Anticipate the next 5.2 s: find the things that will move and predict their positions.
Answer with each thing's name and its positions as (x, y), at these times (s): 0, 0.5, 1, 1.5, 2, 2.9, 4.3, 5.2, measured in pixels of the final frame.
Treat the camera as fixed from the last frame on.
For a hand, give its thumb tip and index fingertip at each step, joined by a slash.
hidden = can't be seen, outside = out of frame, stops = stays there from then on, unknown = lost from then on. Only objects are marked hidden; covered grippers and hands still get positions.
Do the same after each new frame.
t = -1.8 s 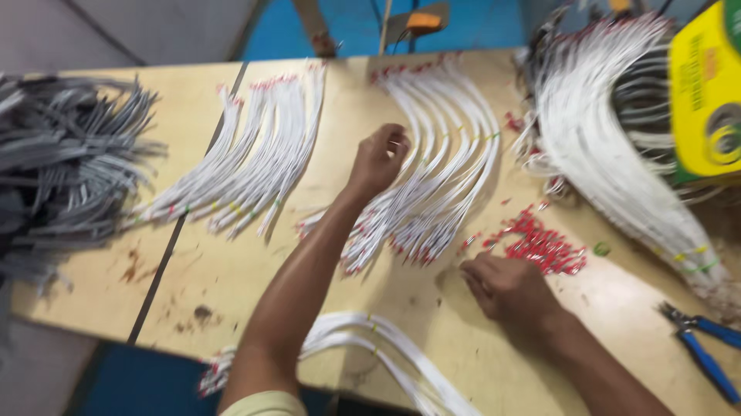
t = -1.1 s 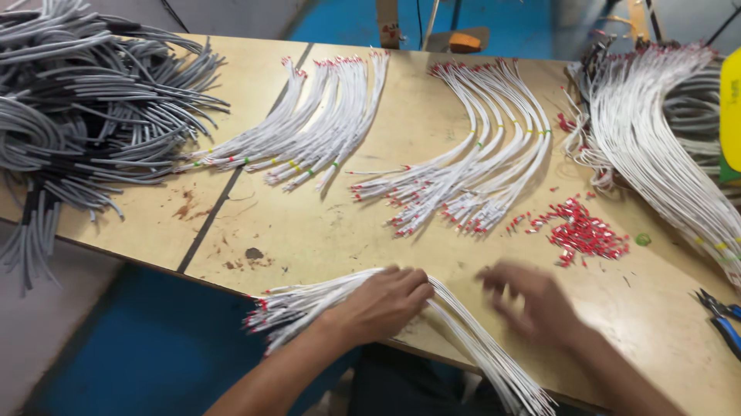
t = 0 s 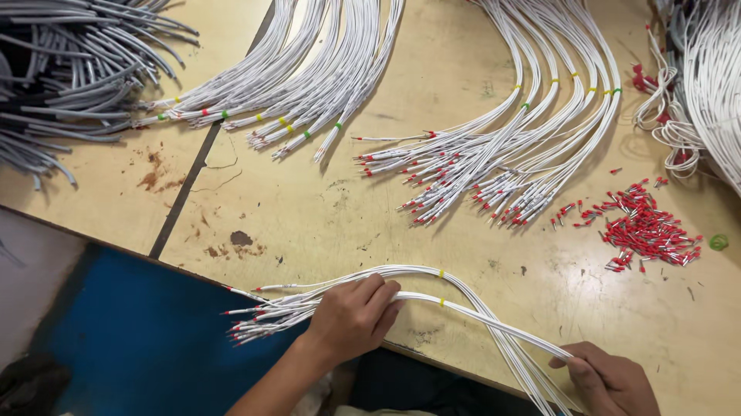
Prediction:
white wire bundle with yellow tie: (441, 303) (465, 410) (475, 381) (471, 348) (466, 304) (474, 275) (568, 297) (573, 279)
white wire bundle with yellow tie: hidden hidden hidden hidden (441, 302) (473, 259) (472, 245) (472, 245)
left hand: (399, 304)/(393, 291) (417, 404)/(409, 402) (438, 334)/(443, 304) outside (429, 306)/(409, 291) (402, 269)/(396, 260) (571, 320)/(566, 298) (574, 287)/(572, 297)
right hand: (574, 359)/(560, 360) (611, 389)/(603, 395) (621, 412)/(618, 415) outside (550, 377)/(566, 389) (532, 343)/(552, 323) (601, 299)/(602, 268) (586, 294)/(579, 297)

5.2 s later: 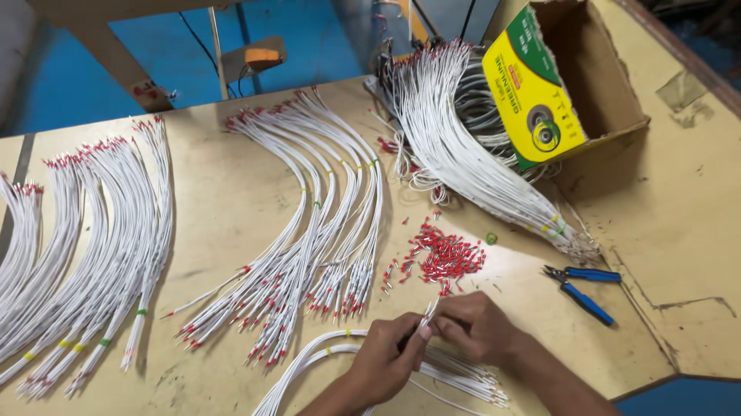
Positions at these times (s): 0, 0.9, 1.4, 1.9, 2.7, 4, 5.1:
white wire bundle with yellow tie: (426, 319) (422, 320) (417, 320) (419, 329) (420, 329) (422, 337) (421, 336)
left hand: (427, 329)/(433, 335) (424, 328)/(428, 340) (420, 331)/(418, 339) (424, 336)/(415, 343) (425, 338)/(418, 347) stops

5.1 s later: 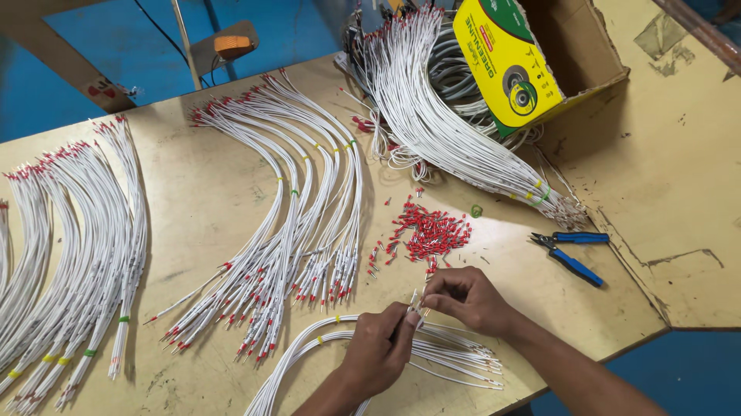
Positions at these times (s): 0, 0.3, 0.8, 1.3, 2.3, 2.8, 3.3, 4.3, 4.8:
left hand: (416, 314)/(412, 326) (418, 317)/(410, 323) (418, 319)/(412, 324) (414, 314)/(407, 322) (404, 316)/(402, 316) (414, 321)/(413, 330) stops
right hand: (427, 302)/(429, 304) (433, 301)/(435, 304) (432, 302)/(437, 305) (430, 286)/(434, 292) (424, 294)/(428, 297) (440, 277)/(430, 290) (434, 292)/(441, 298) (425, 311)/(432, 313) (426, 317)/(431, 313)

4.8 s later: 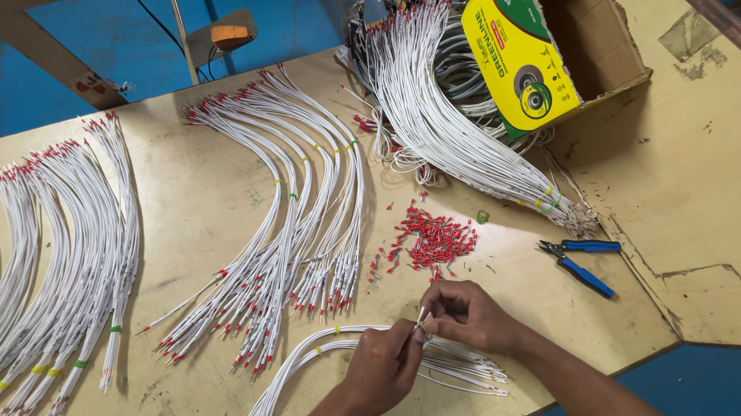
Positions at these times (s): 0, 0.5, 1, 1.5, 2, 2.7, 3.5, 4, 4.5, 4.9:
white wire bundle with yellow tie: (419, 326) (423, 332) (420, 329) (428, 335) (431, 342) (413, 346) (416, 331) (378, 397) (371, 375) (369, 366)
left hand: (420, 336)/(415, 341) (421, 343)/(417, 344) (418, 333)/(416, 345) (424, 343)/(418, 347) (428, 352)/(416, 359) (413, 331)/(417, 357) (429, 329)/(425, 343) (425, 340)/(423, 344) (412, 321)/(414, 320) (405, 304)/(408, 305)
right hand: (428, 327)/(433, 323) (445, 294)/(453, 298) (434, 306)/(425, 309) (428, 327)/(436, 326) (458, 272)/(456, 284) (481, 249)/(481, 278) outside (452, 271)/(456, 261) (457, 255)/(456, 253) (596, 149)/(594, 143)

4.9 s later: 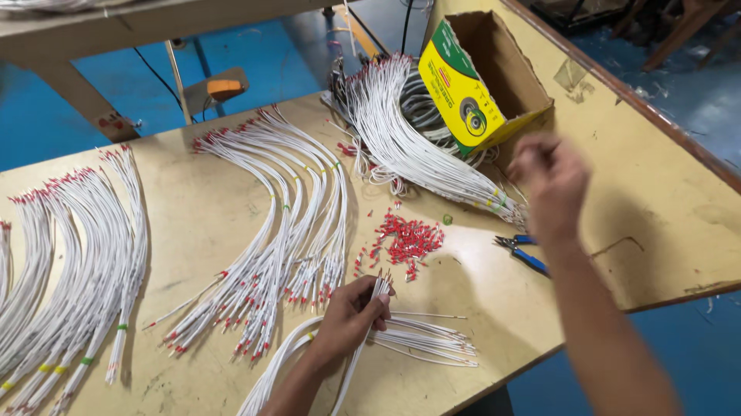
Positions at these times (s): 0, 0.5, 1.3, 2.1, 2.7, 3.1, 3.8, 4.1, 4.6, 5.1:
white wire bundle with yellow tie: (357, 356) (358, 359) (361, 355) (357, 361) (356, 363) (355, 367) (357, 367) (354, 369) (351, 380) (353, 371)
small red ferrule: hidden hidden hidden (412, 264) (395, 286) (393, 293) (394, 300) hidden hidden hidden
right hand: (525, 158)/(523, 153) (480, 202)/(479, 185) (418, 278)/(421, 271) (417, 265)/(420, 261) (409, 280)/(407, 273) (409, 283)/(407, 278) (405, 294)/(401, 288) (416, 278)/(410, 264) (426, 283)/(426, 274) (420, 275)/(424, 274)

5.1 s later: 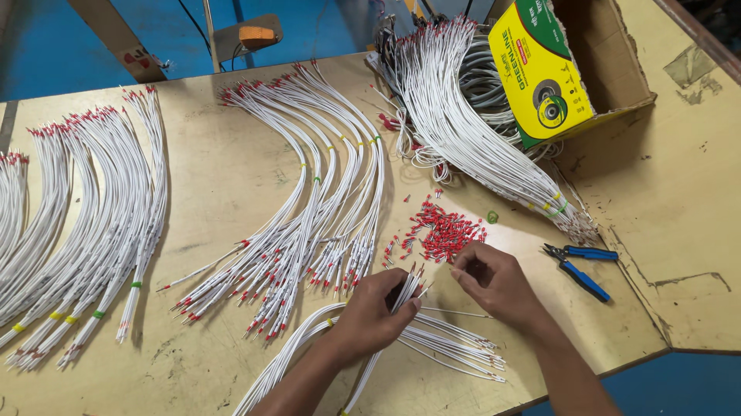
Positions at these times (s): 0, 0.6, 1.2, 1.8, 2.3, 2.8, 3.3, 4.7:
small red ferrule: (452, 269) (429, 278) (428, 279) (425, 288) hidden hidden hidden hidden
small red ferrule: hidden hidden hidden hidden hidden hidden (453, 261) (427, 280)
right hand: (451, 273)/(455, 271) (444, 274)/(441, 271) (444, 275)/(441, 271) (433, 290)/(430, 276) (464, 255)/(463, 248) (455, 273)/(463, 266) (456, 270)/(462, 265) (442, 274)/(440, 269)

